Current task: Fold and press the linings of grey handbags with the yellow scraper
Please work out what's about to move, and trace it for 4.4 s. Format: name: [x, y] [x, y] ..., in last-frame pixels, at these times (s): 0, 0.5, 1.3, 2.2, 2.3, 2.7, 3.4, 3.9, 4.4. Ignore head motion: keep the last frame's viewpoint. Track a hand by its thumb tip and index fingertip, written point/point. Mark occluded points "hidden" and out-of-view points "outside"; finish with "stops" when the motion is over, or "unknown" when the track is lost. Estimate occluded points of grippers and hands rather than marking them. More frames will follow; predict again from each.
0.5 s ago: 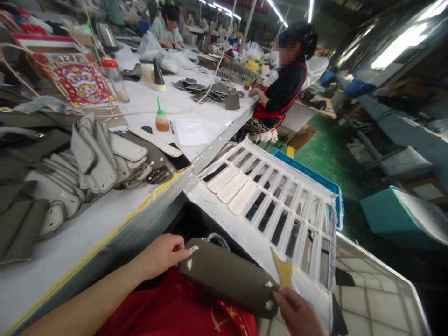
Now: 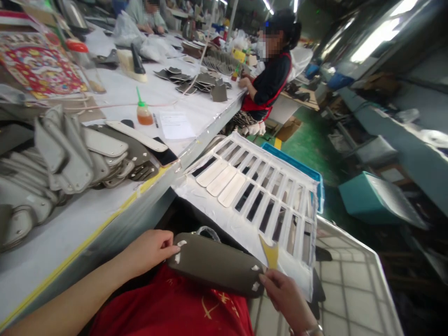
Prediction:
grey base panel with studs: [217, 265] [216, 263] [223, 268] [216, 265] [219, 265] [217, 264] [209, 260] stops
left hand: [177, 248]/[164, 255] [239, 289]/[248, 262] [255, 294]/[261, 268] [262, 311]/[267, 282] [263, 318]/[267, 281] [170, 249]/[162, 256] [175, 245]/[160, 254] [176, 245]/[160, 252] [174, 248]/[160, 254]
right hand: [257, 273]/[263, 286] [263, 282]/[265, 288] [268, 286]/[267, 290] [261, 278]/[267, 282] [262, 275]/[265, 278] [210, 278]/[221, 239] [175, 269]/[187, 231] [171, 272]/[185, 228] [172, 277]/[186, 231]

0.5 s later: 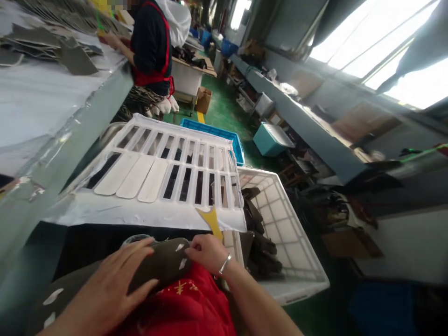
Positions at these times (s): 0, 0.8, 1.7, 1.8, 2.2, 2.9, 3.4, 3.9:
grey base panel with studs: [119, 275] [131, 274] [125, 276] [131, 272] [111, 280] [104, 280] stops
left hand: [160, 278]/[162, 246] [186, 266]/[186, 239] [187, 279]/[188, 250] [184, 287]/[184, 251] [2, 324]/outside [31, 304]/[2, 335] [35, 302]/[4, 332] [29, 310]/outside
right hand: [187, 252]/[192, 255] [193, 252]/[195, 255] [188, 248]/[196, 247] [186, 246]/[193, 246] [97, 305]/[111, 247] [47, 331]/[64, 267] outside/[54, 267] outside/[54, 270]

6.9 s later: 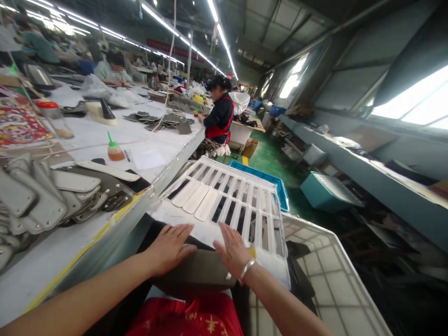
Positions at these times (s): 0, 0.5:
grey handbag: [193, 278] [185, 283]
grey base panel with studs: [195, 259] [184, 258]
left hand: [192, 252]/[193, 231] [173, 218]/[175, 209]
right hand: [211, 247]/[216, 229] [195, 237]/[198, 228]

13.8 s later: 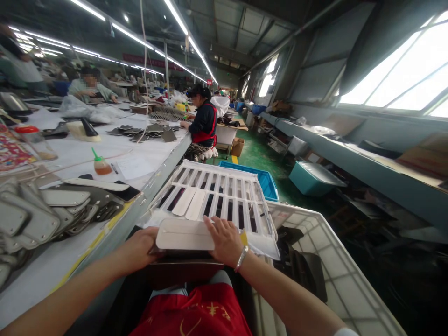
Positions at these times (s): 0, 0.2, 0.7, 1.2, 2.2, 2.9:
grey handbag: [186, 266] [180, 265] [180, 264] [179, 266] [183, 259] [189, 252]
white oblong lining board: [190, 234] [186, 240] [179, 240] [181, 257] [185, 251] [189, 248]
left hand: [162, 249]/[166, 232] [147, 232]/[152, 223] [154, 235]/[158, 230] [152, 248]/[157, 233] [195, 280]/[214, 251] [200, 271]/[216, 256]
right hand: [208, 250]/[207, 216] [200, 257]/[197, 221] [190, 259]/[182, 228] [193, 273]/[181, 243] [230, 252]/[228, 237] [234, 253]/[226, 234]

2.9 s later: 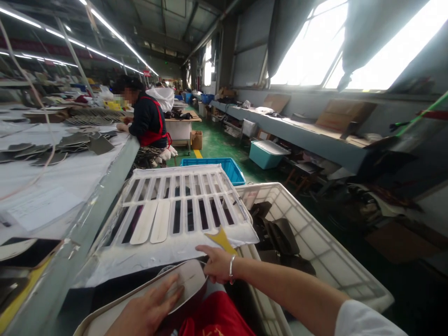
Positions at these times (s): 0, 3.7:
grey handbag: [147, 308] [157, 313]
white oblong lining board: [148, 299] [157, 305]
left hand: [170, 325]/[187, 291] [86, 323]/outside

